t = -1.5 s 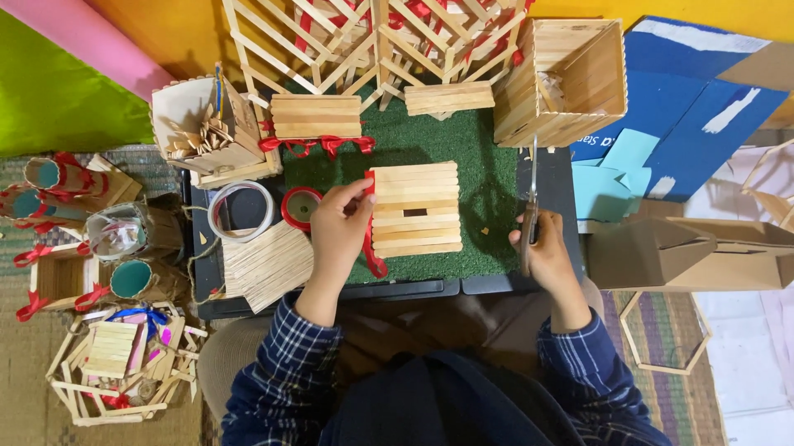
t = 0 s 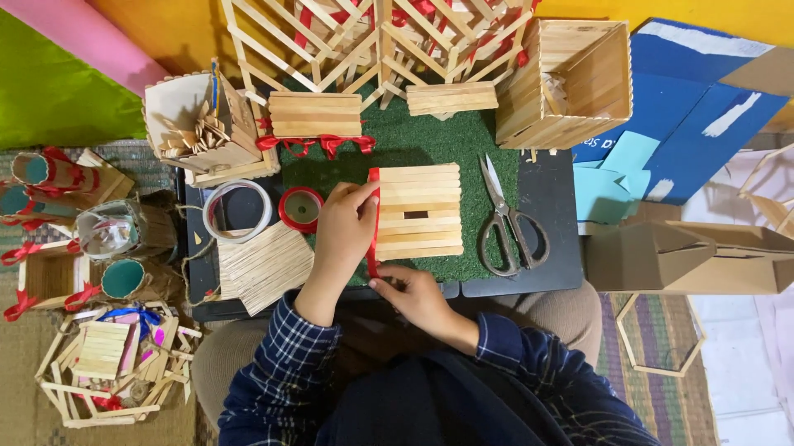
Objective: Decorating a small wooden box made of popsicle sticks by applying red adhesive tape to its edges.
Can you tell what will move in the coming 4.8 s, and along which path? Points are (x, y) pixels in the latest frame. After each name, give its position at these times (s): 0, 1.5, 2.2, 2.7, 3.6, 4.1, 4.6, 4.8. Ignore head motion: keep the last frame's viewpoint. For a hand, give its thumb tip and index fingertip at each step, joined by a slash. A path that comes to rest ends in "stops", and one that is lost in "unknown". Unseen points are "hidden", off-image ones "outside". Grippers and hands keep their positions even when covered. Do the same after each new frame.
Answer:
scissors with dark handles: (505, 217) (505, 217) (505, 217) (505, 217) (505, 215) (518, 263) (477, 278) (472, 273)
left hand: (375, 199)/(376, 184) (375, 198)/(376, 184) (369, 209)/(380, 190) (374, 226)/(379, 188) stops
right hand: (373, 283)/(372, 273) (375, 289)/(369, 287) (379, 288)/(376, 293) (377, 290)/(375, 294) (507, 241)/(525, 225) (521, 299)/(520, 280) (475, 295)/(477, 293) (473, 288)/(477, 284)

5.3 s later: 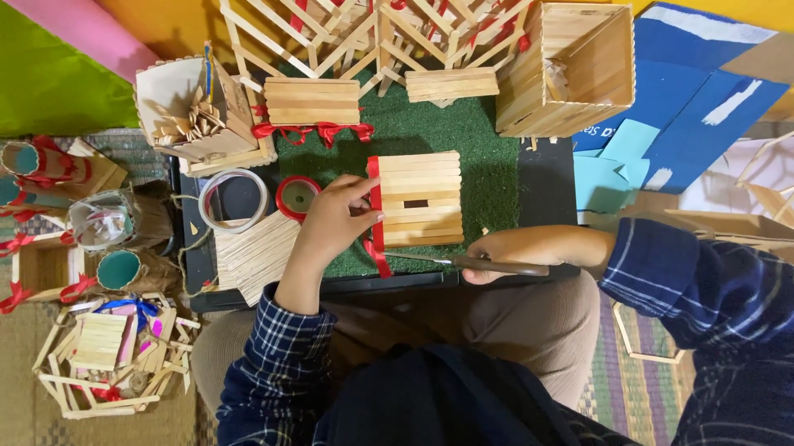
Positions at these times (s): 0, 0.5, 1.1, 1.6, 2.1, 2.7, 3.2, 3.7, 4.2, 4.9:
right hand: (454, 274)/(480, 281) (443, 266)/(476, 272) (445, 267)/(477, 270) (442, 269)/(476, 270) (439, 280)/(472, 274) (445, 271)/(481, 277) (458, 274)/(491, 284) (454, 277)/(489, 276) (439, 271)/(479, 279) (440, 271)/(478, 276)

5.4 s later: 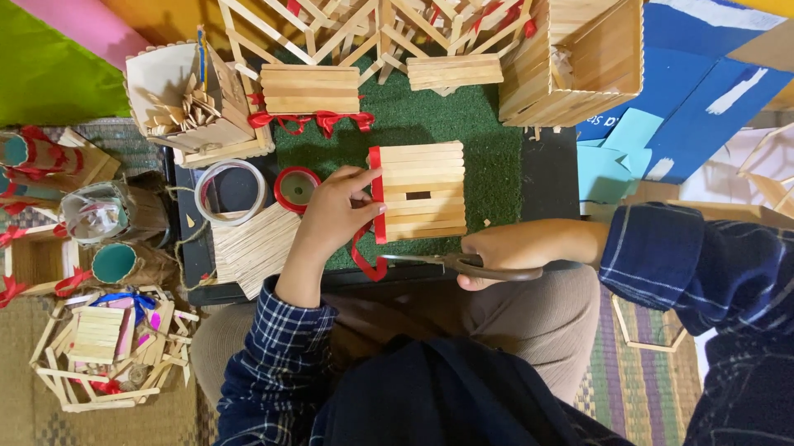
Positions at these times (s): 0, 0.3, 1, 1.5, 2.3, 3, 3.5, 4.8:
scissors with dark handles: (457, 263) (466, 258) (526, 189) (505, 182) stops
white tape roll: (230, 192) (230, 192) (230, 192) (230, 192) (230, 192) (230, 193) (232, 191) (410, 253)
short red ribbon strip: (377, 195) (376, 195) (375, 197) (374, 199) (371, 190) (342, 180) stops
left hand: (376, 209)/(381, 167) (378, 207)/(381, 166) (382, 211)/(377, 164) (386, 211)/(369, 173) (378, 195)/(366, 175) (232, 221)/(227, 210) (235, 212)/(240, 215) (373, 244)/(390, 227)
right hand: (450, 286)/(482, 278) (464, 285)/(491, 269) (518, 214)/(542, 195) (495, 198)/(509, 174) (463, 196)/(457, 173) (488, 197)/(487, 178) (497, 195)/(491, 185) (442, 242)/(434, 218)

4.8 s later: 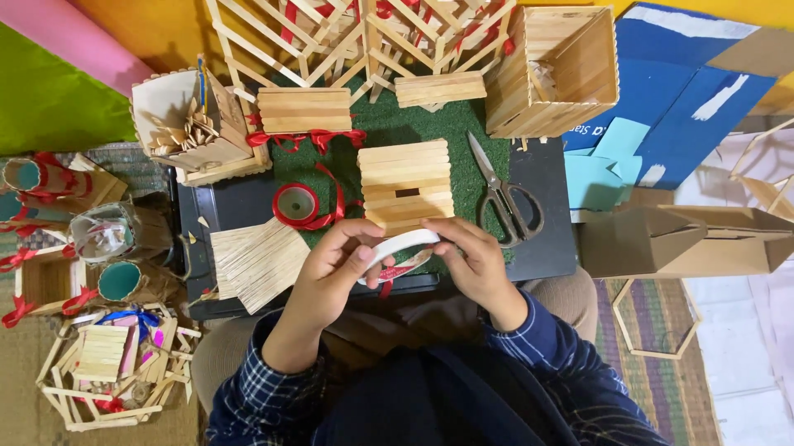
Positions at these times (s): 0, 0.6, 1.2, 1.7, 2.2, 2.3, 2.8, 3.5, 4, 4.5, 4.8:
scissors with dark handles: (499, 193) (499, 193) (499, 193) (499, 193) (499, 193) (499, 193) (499, 193) (496, 191) (485, 256) (456, 273) (451, 270)
white tape roll: (399, 254) (403, 275) (398, 262) (391, 265) (400, 265) (406, 253) (400, 227) (388, 221) (378, 227) (390, 230) (387, 233)
left hand: (366, 248)/(382, 233) (378, 257)/(400, 237) (401, 252)/(403, 236) (401, 250)/(401, 236) (400, 237)/(402, 221) (402, 236)/(397, 219) (426, 257)/(420, 248) (383, 234)/(388, 224) (370, 228)/(375, 225) (385, 241)/(389, 237) (388, 244)/(392, 239)
right hand: (434, 247)/(426, 224) (448, 280)/(430, 250) (421, 265)/(420, 248) (412, 269)/(418, 256) (429, 247)/(424, 242) (443, 235)/(434, 232) (450, 242)/(440, 238) (494, 215)/(522, 207) (497, 318)/(482, 266) (473, 330)/(451, 277) (467, 330)/(450, 277)

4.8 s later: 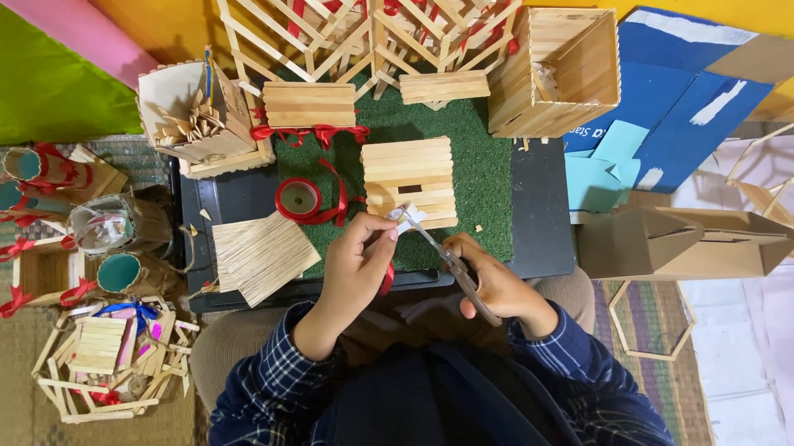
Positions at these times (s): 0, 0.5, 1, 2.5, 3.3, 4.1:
scissors with dark handles: (453, 263) (452, 261) (442, 268) (468, 197) stops
white tape roll: (391, 224) (390, 225) (349, 202) (338, 176) (320, 161) (321, 160)
small white tape piece: hidden hidden (390, 235) (378, 194) (366, 150) (366, 152)
left hand: (390, 236)/(394, 232) (392, 237)/(387, 211) (391, 241)/(387, 233) (364, 202)/(379, 191) (372, 169)/(359, 154) (372, 170)/(359, 158)
right hand: (467, 323)/(450, 272) (465, 322)/(456, 272) (438, 305)/(462, 263) (387, 189)/(385, 186) (371, 144)/(371, 140) (368, 149)/(372, 144)

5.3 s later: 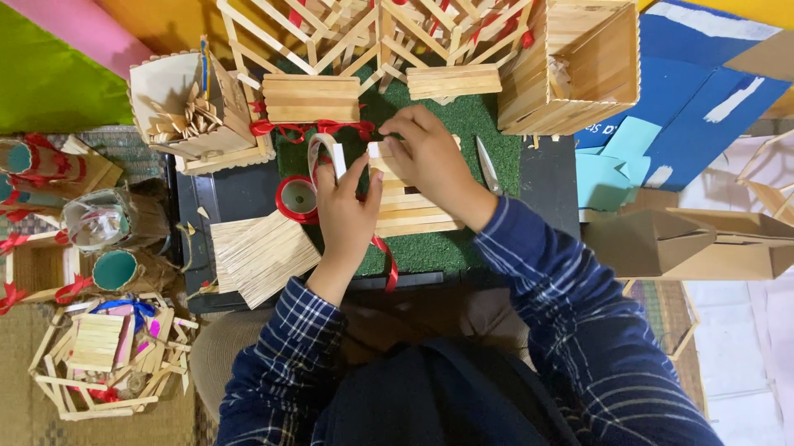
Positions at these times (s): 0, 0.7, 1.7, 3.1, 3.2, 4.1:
scissors with dark handles: (493, 183) (493, 183) (500, 204) (476, 253) (470, 252) (456, 247)
white tape roll: (326, 162) (378, 183) (366, 177) (374, 185) (378, 189) (390, 206)
left hand: (378, 173)/(364, 157) (404, 219)/(395, 181) (363, 196)/(365, 185) (372, 211)/(372, 200) (376, 215)/(376, 203) (394, 226)/(382, 201)
right hand: (390, 140)/(383, 131) (418, 189)/(413, 181) (493, 232)/(525, 217) (468, 313)/(480, 251) (465, 314)/(476, 251) (448, 301)/(469, 246)

